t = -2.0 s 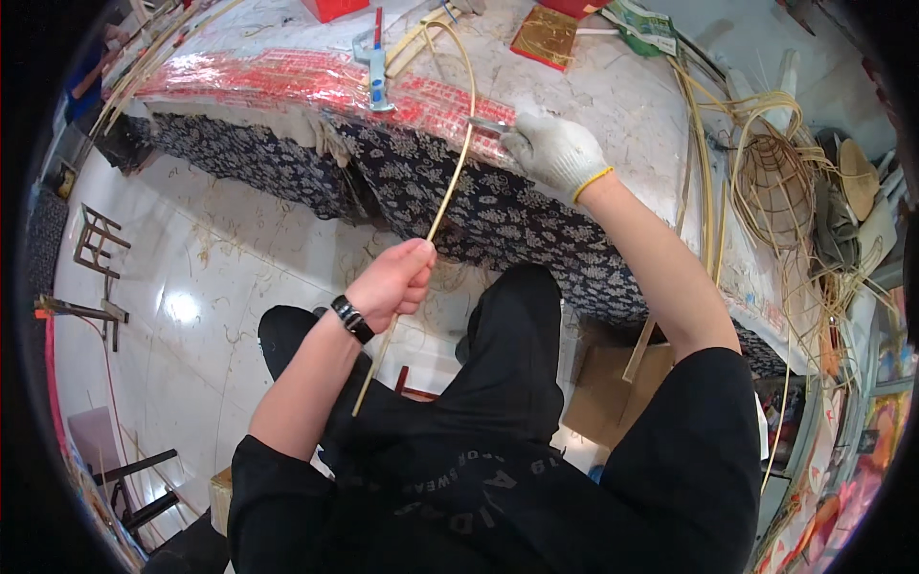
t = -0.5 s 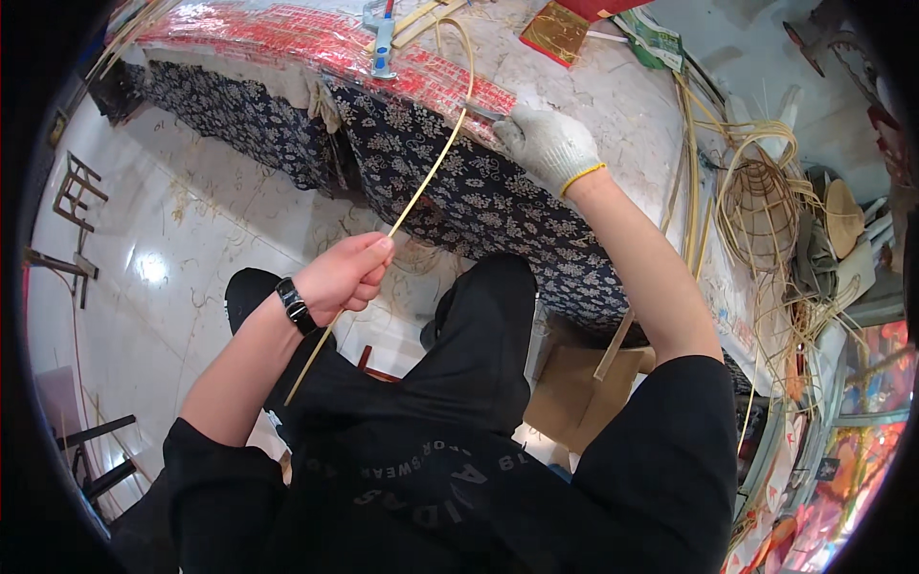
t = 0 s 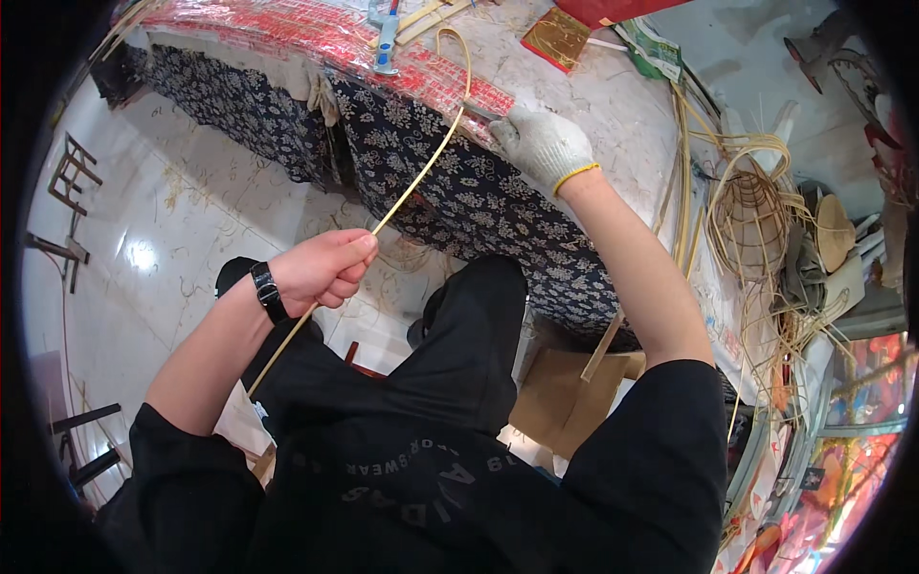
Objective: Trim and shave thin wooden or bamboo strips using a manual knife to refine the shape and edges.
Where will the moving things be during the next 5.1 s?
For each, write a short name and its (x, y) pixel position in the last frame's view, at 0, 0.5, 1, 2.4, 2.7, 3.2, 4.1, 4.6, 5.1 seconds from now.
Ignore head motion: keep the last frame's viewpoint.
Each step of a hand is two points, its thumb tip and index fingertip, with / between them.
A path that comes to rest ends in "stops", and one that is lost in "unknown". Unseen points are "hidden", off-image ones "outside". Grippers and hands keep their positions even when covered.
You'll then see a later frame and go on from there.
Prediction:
long bamboo strip with hooked end: (414, 185) (411, 186) (413, 186) (426, 178) (427, 179) (421, 180) (381, 199) (360, 179) (372, 167)
small steel knife: (494, 116) (495, 106) (496, 93) (490, 61) (489, 56) (490, 53) (523, 124) stops
left hand: (375, 240)/(363, 260) (373, 239)/(359, 260) (374, 241)/(361, 262) (376, 249)/(363, 271) (376, 249)/(362, 272) (365, 252)/(350, 275) (272, 232)/(254, 249) (281, 190)/(277, 166) (435, 160)/(418, 157)
right hand: (497, 129)/(515, 131) (497, 116)/(513, 121) (497, 103)/(511, 107) (493, 67)/(505, 68) (492, 61)/(504, 62) (496, 58)/(505, 57) (525, 136)/(541, 141) (526, 131)/(539, 132) (530, 132)/(542, 133)

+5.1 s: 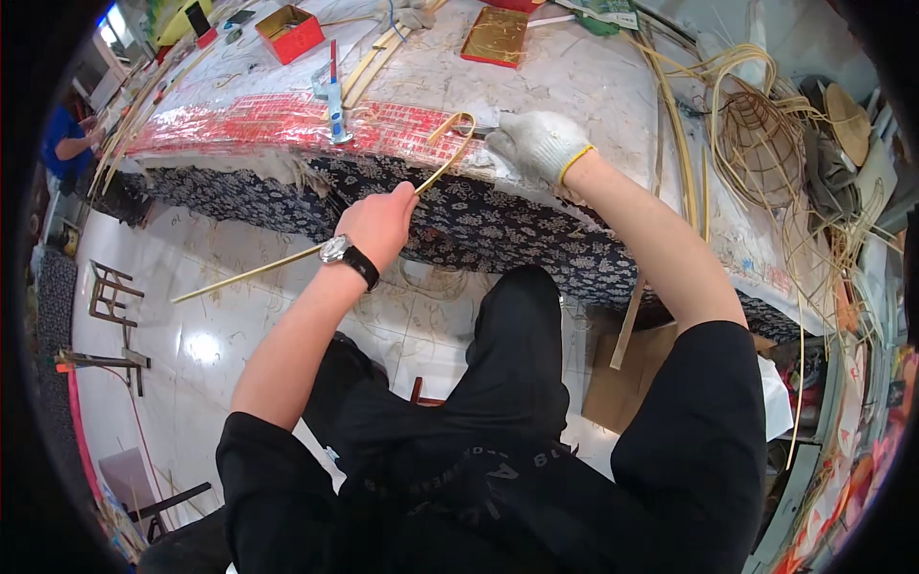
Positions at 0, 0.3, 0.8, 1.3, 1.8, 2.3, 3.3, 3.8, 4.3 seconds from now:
long bamboo strip with hooked end: (362, 227) (363, 219) (373, 216) (362, 201) (351, 185) (346, 187) (338, 196) (338, 191) (335, 167)
small steel knife: (491, 132) (493, 129) (494, 116) (483, 109) (486, 138) (490, 136) (484, 146) stops
right hand: (494, 142)/(510, 138) (500, 140)/(516, 135) (500, 126)/(511, 116) (490, 116)/(495, 106) (493, 149)/(513, 147) (497, 145)/(512, 134) (494, 152)/(505, 141) stops

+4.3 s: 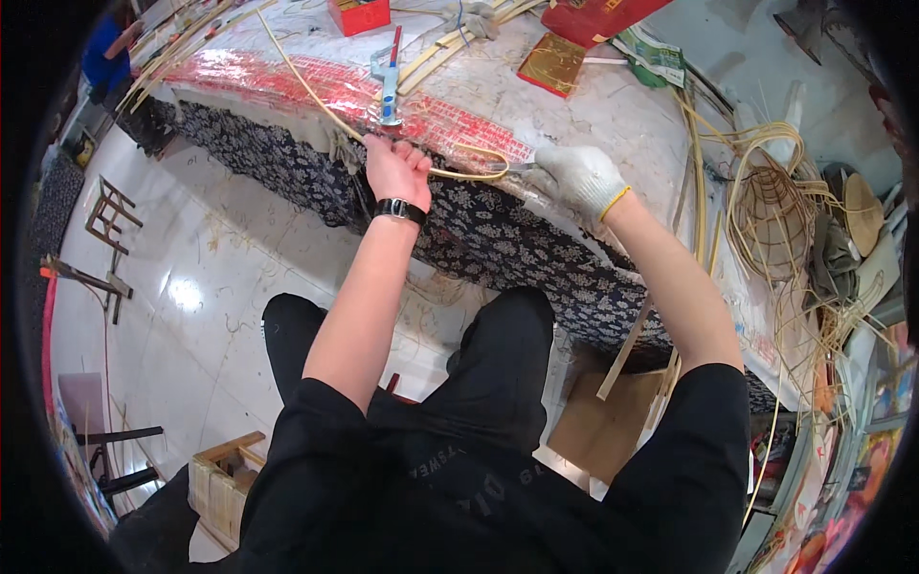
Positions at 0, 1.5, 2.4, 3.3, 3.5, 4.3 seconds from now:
long bamboo strip with hooked end: (376, 148) (389, 162) (368, 155) (277, 225) (241, 231) (302, 209)
small steel knife: (528, 166) (514, 157) (536, 130) (505, 99) (482, 174) (473, 158)
left hand: (367, 132)/(390, 145) (387, 144)/(400, 154) (345, 113)/(354, 134) (250, 185)/(267, 211) (212, 196)/(226, 220) (261, 160)/(265, 182)
right hand: (533, 176)/(545, 170) (510, 166)/(507, 155) (535, 145)/(537, 144) (489, 148)/(492, 145) (477, 185)/(483, 179) (450, 196)/(435, 221)

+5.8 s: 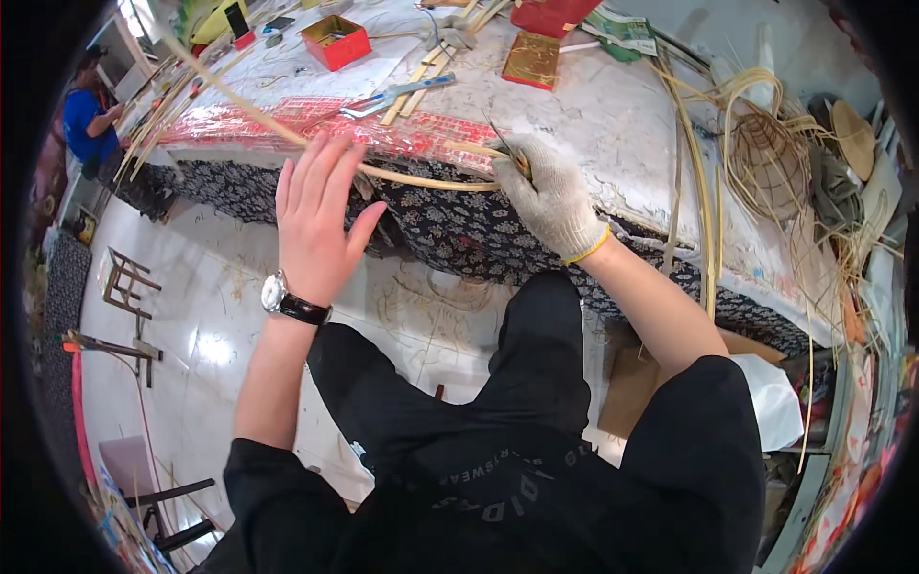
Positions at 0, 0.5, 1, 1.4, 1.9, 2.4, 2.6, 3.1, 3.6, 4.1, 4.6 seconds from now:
long bamboo strip with hooked end: (359, 168) (355, 269) (342, 278) (378, 208) (404, 202) (412, 201) stops
small steel knife: (515, 156) (531, 185) (559, 176) (553, 148) (532, 159) (532, 159) (533, 156) (534, 162) (536, 159) (532, 153) (530, 149)
left hand: (364, 191)/(350, 152) (351, 273)/(343, 259) (341, 283)/(329, 270) (377, 216)/(367, 215) (429, 201)/(415, 204) (430, 204)/(414, 205) stops
right hand: (503, 163)/(502, 148) (504, 213)/(482, 202) (537, 196)/(516, 233) (565, 165)/(556, 143) (545, 164)/(548, 154) (544, 164)/(545, 156) (543, 161)/(542, 153) (546, 165)/(546, 160) (546, 161)/(543, 153) (542, 157)/(539, 146) (539, 152)/(536, 143)

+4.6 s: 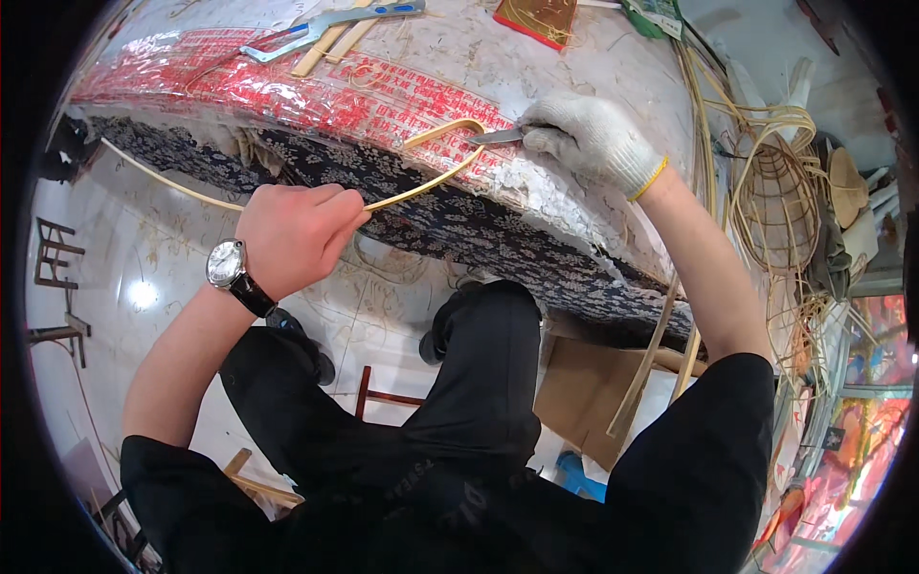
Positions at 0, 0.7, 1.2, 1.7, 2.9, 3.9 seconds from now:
long bamboo strip with hooked end: (333, 214) (337, 215) (326, 209) (352, 157) (377, 142) (373, 141)
small steel knife: (520, 133) (508, 115) (509, 147) (531, 181) (527, 175) (520, 167)
left hand: (360, 217)/(339, 220) (358, 219)/(338, 221) (320, 219)/(300, 214) (330, 163)/(319, 148) (408, 150)/(415, 165) (410, 151)/(421, 163)
right hand: (533, 142)/(531, 126) (520, 121)/(518, 107) (530, 151)/(515, 128) (551, 185)/(542, 164) (548, 185)/(537, 161) (538, 179)/(532, 160)

